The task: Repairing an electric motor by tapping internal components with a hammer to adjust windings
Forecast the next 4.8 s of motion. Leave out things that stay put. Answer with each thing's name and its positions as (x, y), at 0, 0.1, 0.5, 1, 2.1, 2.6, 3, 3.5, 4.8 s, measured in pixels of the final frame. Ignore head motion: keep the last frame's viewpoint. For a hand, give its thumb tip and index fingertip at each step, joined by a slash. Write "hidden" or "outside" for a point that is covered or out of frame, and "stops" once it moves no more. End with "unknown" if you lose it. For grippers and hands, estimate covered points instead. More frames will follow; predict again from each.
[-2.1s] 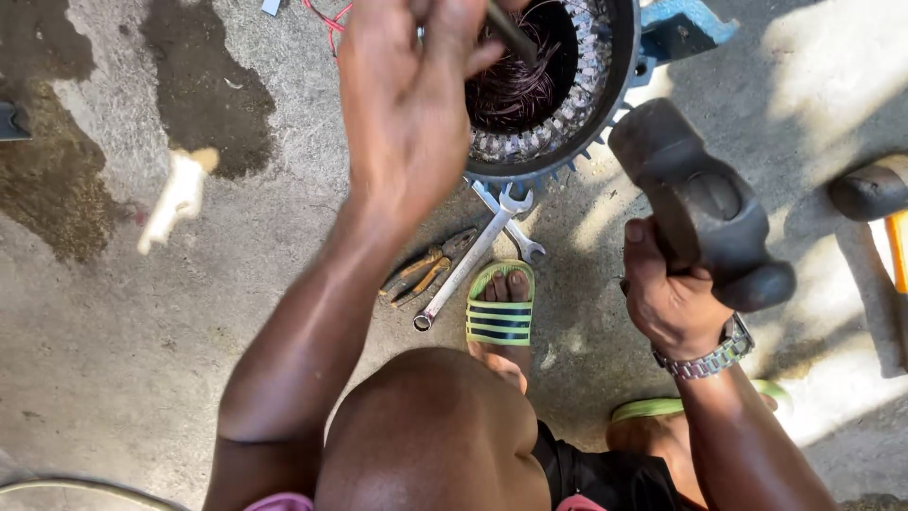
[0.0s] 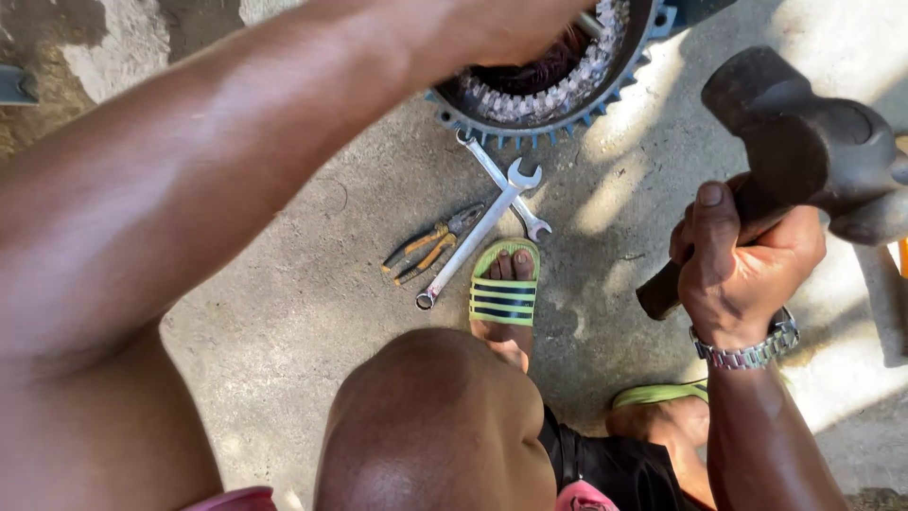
ball-peen hammer: (802, 153) (821, 155) (815, 141) (798, 147) (799, 134) (758, 136) (775, 138) (761, 133) (764, 122)
steel chisel: hidden hidden hidden hidden hidden (527, 12) outside outside outside
right hand: (721, 191)/(712, 227) (731, 189)/(728, 227) (724, 182)/(726, 203) (708, 182)/(703, 214) (712, 173)/(714, 193) (688, 177)/(680, 206) (695, 174)/(683, 195) (687, 173)/(677, 198) (685, 169)/(680, 191)

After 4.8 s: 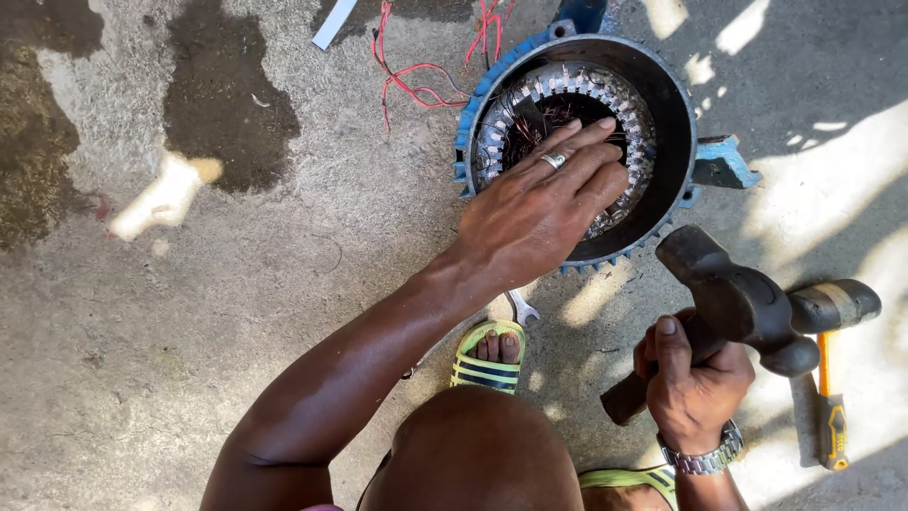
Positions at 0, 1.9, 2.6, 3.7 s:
ball-peen hammer: (738, 304) (689, 301) (663, 280) (678, 311)
left hand: (601, 196)/(610, 181) (576, 161)/(593, 146) (575, 167)/(595, 140) (589, 189)/(606, 172)
right hand: (670, 322)/(663, 340) (635, 317)/(629, 311) (622, 306)/(616, 307) (623, 324)/(616, 321)

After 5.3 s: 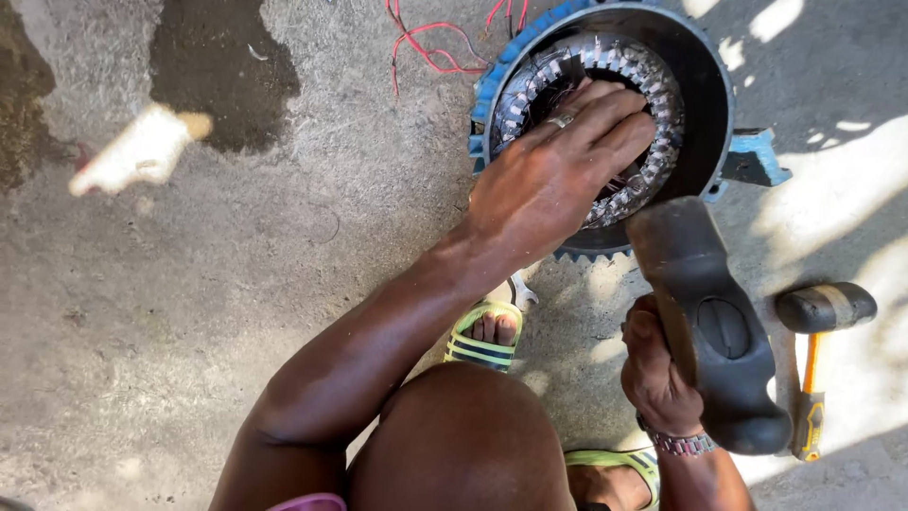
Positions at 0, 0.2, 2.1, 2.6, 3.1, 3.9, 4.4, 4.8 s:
ball-peen hammer: (707, 324) (696, 309) (675, 320) (663, 321) (667, 320) (665, 326) (648, 341) (623, 297)
steel chisel: (576, 75) (573, 79) (611, 165) (586, 73) (609, 117) (615, 68) (619, 73) (619, 79)
left hand: (592, 149)/(639, 122) (598, 154)/(641, 122) (594, 147)/(620, 143) (598, 159)/(630, 150) (598, 144)/(640, 136) (619, 163)/(655, 136) (612, 168)/(654, 139) (610, 169)/(649, 152)
right hand: (660, 325)/(653, 315) (642, 311)/(626, 313) (630, 325)/(655, 305) (620, 331)/(643, 318) (627, 332)/(645, 320) (617, 324)/(644, 323) (622, 326)/(644, 322) (611, 311)/(636, 304)

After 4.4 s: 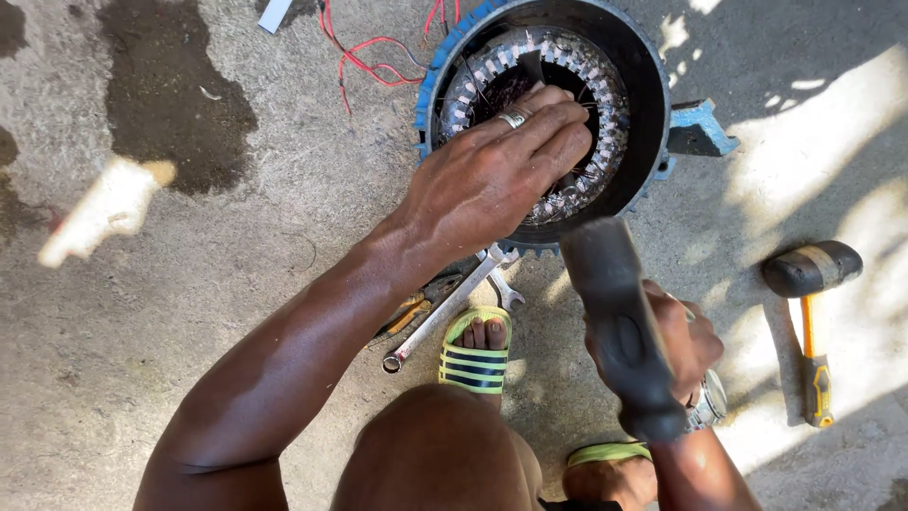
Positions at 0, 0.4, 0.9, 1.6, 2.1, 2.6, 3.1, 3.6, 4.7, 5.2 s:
ball-peen hammer: (621, 326) (589, 287) (575, 264) (612, 312) (607, 322) (586, 300) (606, 298) (606, 296) (652, 322) (652, 326)
steel chisel: (535, 74) (537, 79) (550, 122) (551, 126) (563, 161) (552, 165) (554, 136) hidden hidden (627, 109)
left hand: (549, 163)/(579, 131) (549, 165)/(578, 144) (546, 154)/(587, 125) (542, 150)/(578, 136) (536, 145)/(577, 123) (519, 140)/(569, 114) (523, 134)/(574, 129) (560, 75)/(585, 58) (614, 106)/(624, 96) (576, 103)/(597, 104)
right hand: (594, 315)/(615, 309) (580, 302)/(602, 291) (575, 308)/(599, 289) (581, 292)/(601, 281) (585, 301)/(597, 284) (559, 308)/(594, 290) (567, 314)/(597, 314) (600, 332)/(620, 313) (675, 351)/(700, 341) (676, 357)/(691, 338)

